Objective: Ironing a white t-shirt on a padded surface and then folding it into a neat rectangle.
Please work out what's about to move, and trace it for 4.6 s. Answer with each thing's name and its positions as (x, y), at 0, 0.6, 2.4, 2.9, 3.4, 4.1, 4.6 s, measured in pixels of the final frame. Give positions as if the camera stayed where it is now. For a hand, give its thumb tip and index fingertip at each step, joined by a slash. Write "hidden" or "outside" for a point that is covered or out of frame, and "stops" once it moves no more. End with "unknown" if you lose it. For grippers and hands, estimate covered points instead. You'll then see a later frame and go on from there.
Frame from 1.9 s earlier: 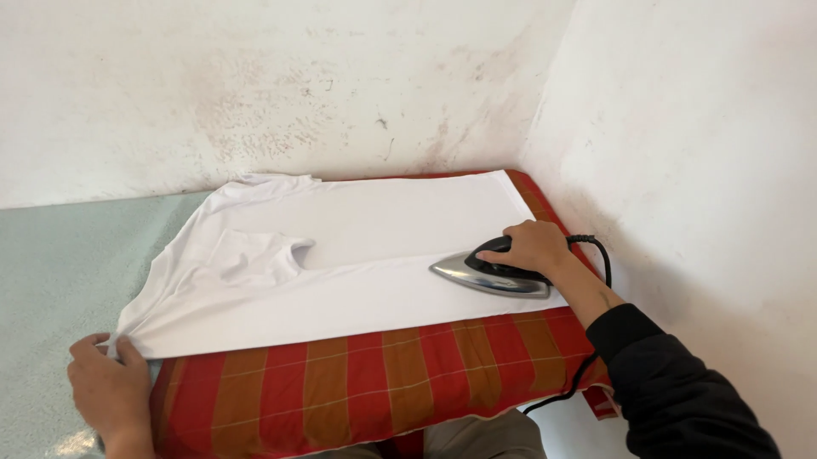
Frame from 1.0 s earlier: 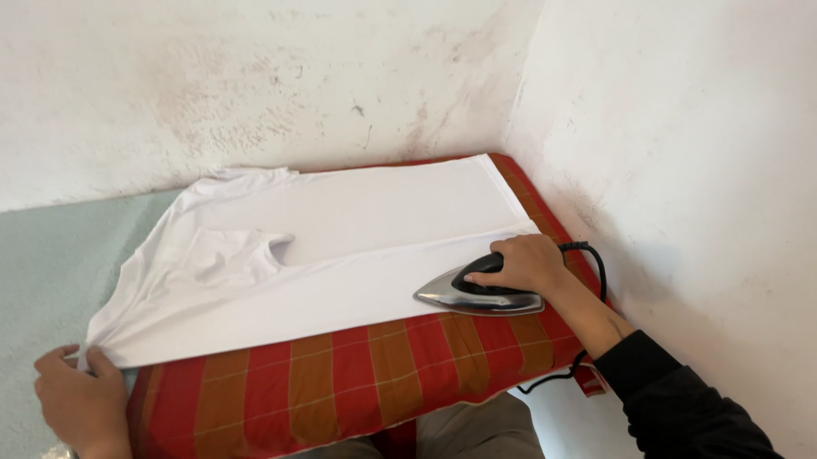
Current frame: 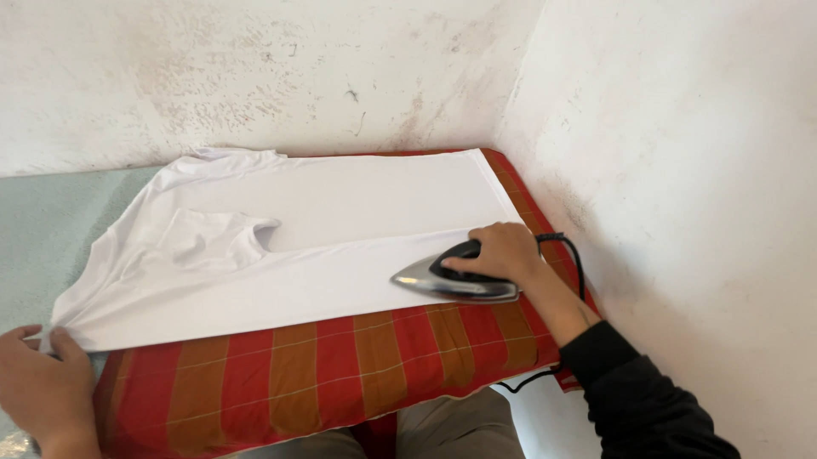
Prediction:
white t-shirt: (306, 240) (330, 234) (330, 234) (323, 239) (337, 229) (305, 207) (309, 217)
black and silver clothes iron: (460, 274) (329, 303) hidden (599, 250) stops
right hand: (443, 264)/(487, 261) (306, 298)/(354, 275) unknown

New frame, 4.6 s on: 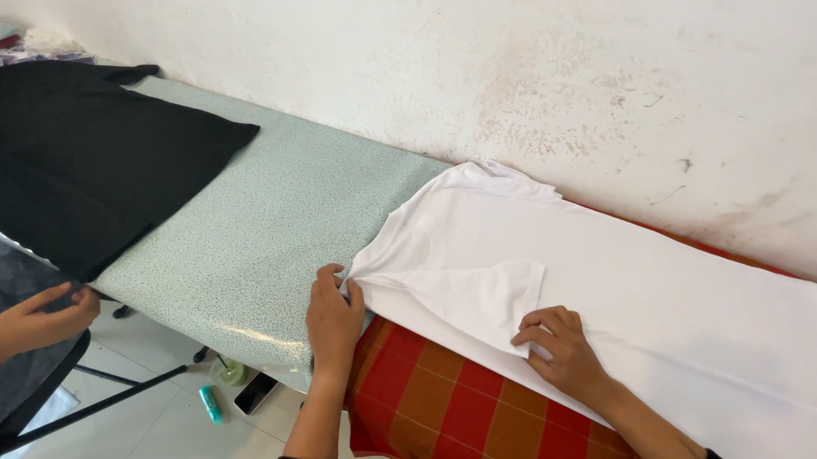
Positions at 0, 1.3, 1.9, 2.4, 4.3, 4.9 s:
white t-shirt: (594, 293) (643, 332) (626, 324) (589, 312) (603, 392) (601, 351)
left hand: (349, 282)/(341, 271) (395, 296)/(394, 280) (334, 263)/(341, 256) (346, 289)/(325, 278) (344, 299)/(335, 282) (352, 242)/(347, 238)
right hand: (532, 343)/(517, 344) (705, 446)/(722, 407) (693, 433)/(714, 405) outside outside (796, 321)/outside

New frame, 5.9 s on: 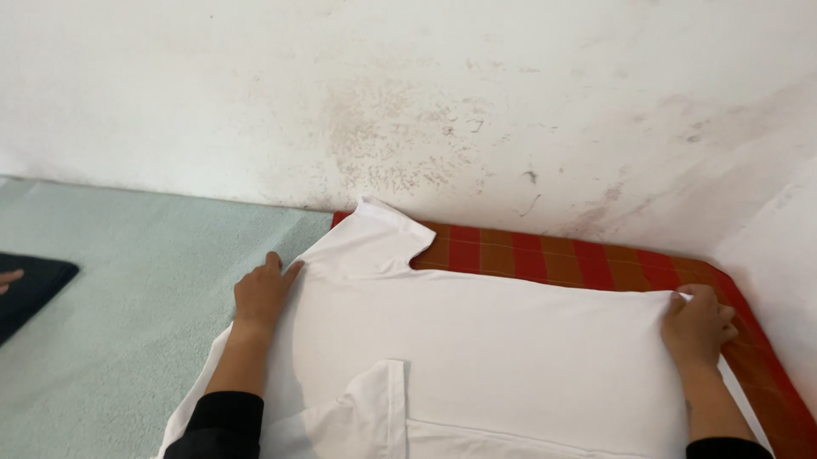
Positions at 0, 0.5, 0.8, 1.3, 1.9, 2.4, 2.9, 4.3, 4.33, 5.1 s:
white t-shirt: (479, 370) (472, 370) (472, 367) (465, 421) (449, 425) (397, 412) (434, 416) (480, 412) (481, 412) (483, 421)
left hand: (298, 262)/(279, 274) (314, 251)/(303, 253) (305, 244)/(313, 239) (245, 308)/(249, 308) (236, 363)/(242, 363) (236, 362)/(245, 358) (223, 340)/(228, 322) (236, 321)/(257, 312) (236, 320)/(258, 312) (271, 304)/(270, 300)
right hand: (679, 298)/(679, 294) (680, 302)/(675, 287) (687, 301)/(678, 294) (754, 391)/(742, 382) (386, 349)/(383, 316) (300, 310)/(307, 295) outside (326, 381)/(339, 357) (342, 369)/(352, 352) (400, 348)/(407, 342)

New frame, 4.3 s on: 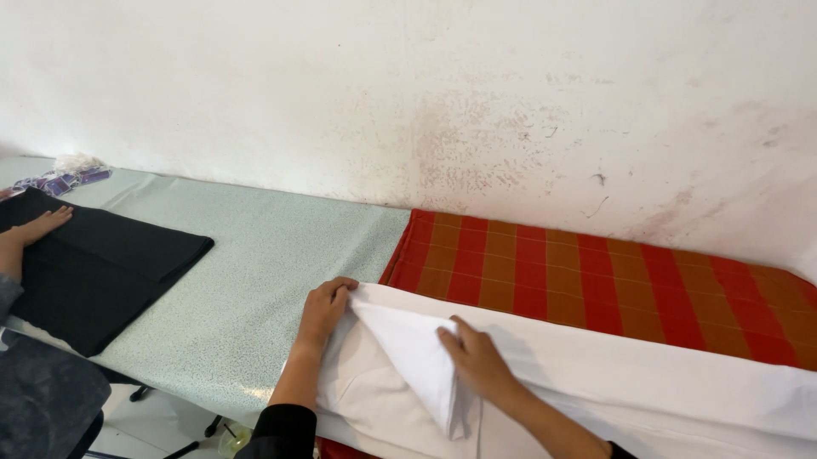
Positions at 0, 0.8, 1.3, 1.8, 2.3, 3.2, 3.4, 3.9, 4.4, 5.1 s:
white t-shirt: (562, 389) (561, 403) (536, 417) (557, 429) (518, 407) (429, 393) (406, 391) (407, 393) (428, 389) (422, 373)
left hand: (341, 292)/(357, 288) (369, 281)/(365, 280) (446, 355)/(436, 316) (559, 403)/(566, 368) (604, 441)/(595, 391) (454, 365)/(457, 322) (351, 346)/(366, 319) (360, 363)/(320, 321) (412, 332)/(428, 298) (542, 332)/(529, 327)
right hand: (437, 334)/(441, 325) (481, 328)/(488, 324) (584, 363)/(616, 331) (804, 402)/outside (781, 397)/(807, 401) (489, 296)/(491, 293) (386, 293)/(391, 288) (392, 339)/(405, 308) (513, 434)/(551, 399) (499, 454)/outside

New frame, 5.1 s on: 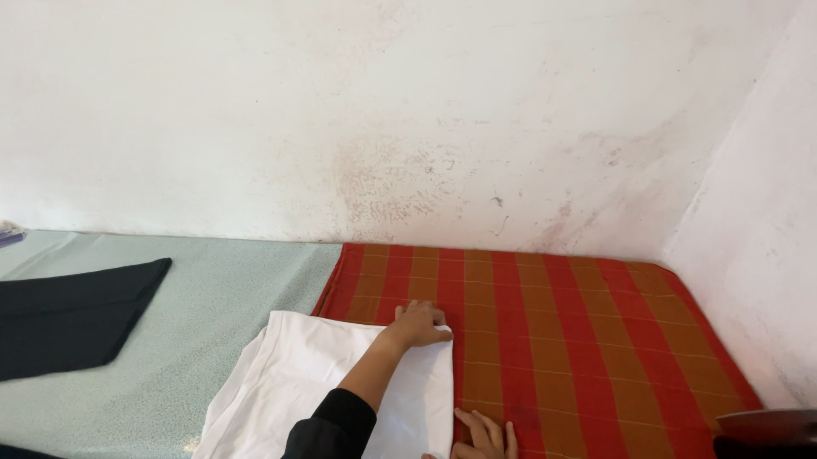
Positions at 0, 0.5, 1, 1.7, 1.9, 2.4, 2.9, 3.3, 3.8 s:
white t-shirt: (345, 389) (355, 403) (359, 356) (428, 366) (438, 266) (455, 381) stops
left hand: (452, 336)/(444, 334) (441, 308)/(417, 306) (321, 240)/(310, 233) (310, 197)/(273, 187) (325, 185)/(320, 180) outside outside/(379, 452) (390, 330)/(387, 321) (406, 315)/(394, 295)
right hand: (419, 456)/outside outside (491, 334)/(490, 323) (559, 185)/(543, 179) (590, 156)/(573, 150) outside (563, 458)/outside (505, 315)/(520, 330) (476, 307)/(486, 291)

